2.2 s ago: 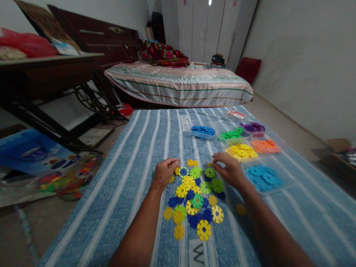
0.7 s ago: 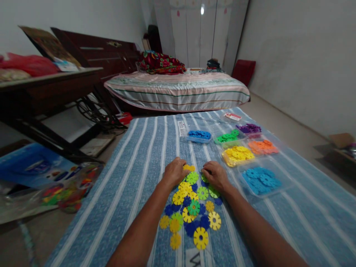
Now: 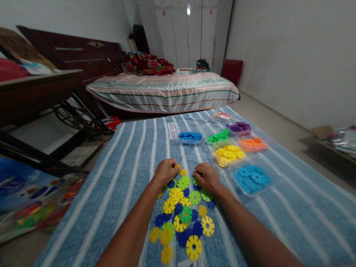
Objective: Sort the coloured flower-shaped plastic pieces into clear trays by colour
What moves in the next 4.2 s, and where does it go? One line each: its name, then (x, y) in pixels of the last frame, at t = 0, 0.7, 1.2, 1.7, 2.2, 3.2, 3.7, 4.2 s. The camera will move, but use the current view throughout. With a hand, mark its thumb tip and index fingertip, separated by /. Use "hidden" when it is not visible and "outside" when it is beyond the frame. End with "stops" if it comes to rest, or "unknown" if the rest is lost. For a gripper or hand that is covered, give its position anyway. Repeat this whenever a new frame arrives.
small yellow flower piece: (183, 172) (183, 172) (184, 171) (200, 157) hidden hidden hidden hidden
small yellow flower piece: (160, 194) (160, 194) (160, 194) (160, 194) (160, 194) (160, 194) (161, 196) (168, 185)
left hand: (179, 169)/(177, 172) (196, 154)/(196, 157) (184, 173)/(182, 173) (200, 156)/(197, 157) (181, 162)/(179, 165) (160, 187)/(156, 192) (161, 197)/(154, 200) (171, 187)/(161, 192)

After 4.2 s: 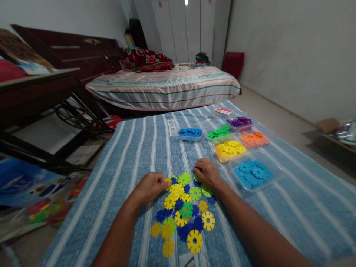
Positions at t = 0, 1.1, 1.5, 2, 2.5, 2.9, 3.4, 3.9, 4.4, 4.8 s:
small yellow flower piece: (168, 182) (198, 160) (198, 160) (198, 160) (198, 160) (198, 160) (198, 160) (198, 162) (220, 145) hidden
dark blue flower piece: hidden hidden hidden hidden hidden hidden (201, 164) (192, 179) stops
left hand: (171, 184)/(161, 189) (167, 174)/(167, 177) (165, 173)/(166, 175) stops
right hand: (195, 169)/(195, 172) (195, 169)/(195, 172) (195, 170)/(195, 173) (220, 145)/(221, 147) (222, 149)/(219, 148) (223, 148)/(220, 148) (201, 160)/(201, 162) (199, 162)/(200, 163) (217, 145)/(218, 144) (176, 204)/(178, 196)

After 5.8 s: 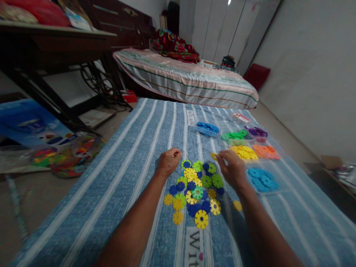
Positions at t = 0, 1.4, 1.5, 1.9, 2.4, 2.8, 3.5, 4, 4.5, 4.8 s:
large yellow flower piece: (196, 182) (196, 183) (198, 182) (209, 168) hidden hidden hidden hidden hidden hidden
large yellow flower piece: (191, 175) (191, 175) (191, 175) (191, 175) (191, 175) (193, 176) (239, 153) hidden hidden hidden
right hand: (220, 156)/(218, 159) (197, 180)/(196, 181) (199, 178)/(197, 181) (216, 164)/(215, 167) (201, 171)/(199, 170) (190, 179)/(190, 173) (237, 153)/(237, 155) (190, 179)/(189, 172) (188, 179)/(189, 177) (196, 172)/(193, 176)

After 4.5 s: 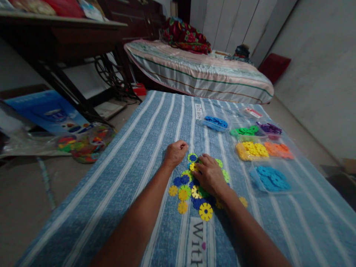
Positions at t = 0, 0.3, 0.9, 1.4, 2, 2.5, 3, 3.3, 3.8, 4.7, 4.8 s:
small yellow flower piece: hidden (194, 170) (194, 170) (194, 170) (209, 161) hidden hidden hidden hidden hidden hidden
light blue flower piece: hidden hidden (191, 166) (191, 166) (191, 166) (191, 166) (191, 166) (190, 166) (231, 159) hidden hidden
large yellow flower piece: (220, 203) (220, 203) (220, 203) (220, 203) (220, 203) (220, 203) (220, 203) (220, 203) (220, 203) (221, 199) (218, 191)
right hand: (194, 171)/(194, 169) (201, 165)/(198, 168) (225, 155)/(222, 154) (194, 172)/(193, 171) (210, 163)/(208, 167) (230, 157)/(228, 158) (193, 171)/(192, 168) (192, 167)/(190, 167) (237, 159)/(234, 162) (218, 197)/(225, 181) (215, 191)/(222, 176)

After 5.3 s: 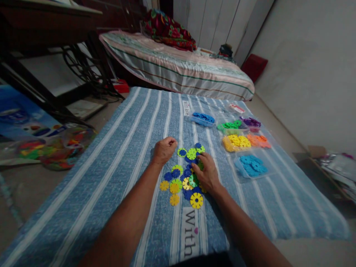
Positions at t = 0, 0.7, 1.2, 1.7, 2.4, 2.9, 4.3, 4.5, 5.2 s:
right hand: (194, 164)/(195, 157) (194, 163)/(192, 162) (194, 165)/(191, 163) (206, 159)/(202, 160) (200, 167)/(197, 164) (205, 165)/(198, 164) (193, 176)/(194, 171) (198, 173)/(200, 175) (216, 159)/(214, 158)

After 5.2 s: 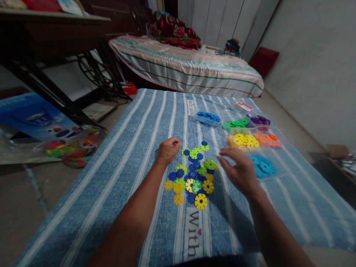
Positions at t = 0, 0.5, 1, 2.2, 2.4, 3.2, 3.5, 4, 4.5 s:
large yellow flower piece: (190, 185) (190, 185) (190, 185) (190, 185) (190, 185) (191, 187) (190, 193) (227, 145) hidden
right hand: (220, 159)/(218, 158) (195, 188)/(195, 184) (200, 187)/(197, 185) (228, 135)/(228, 133) (203, 168)/(201, 167) (191, 193)/(188, 184) (193, 191)/(191, 193) (231, 145)/(231, 147) (207, 187)/(205, 182)

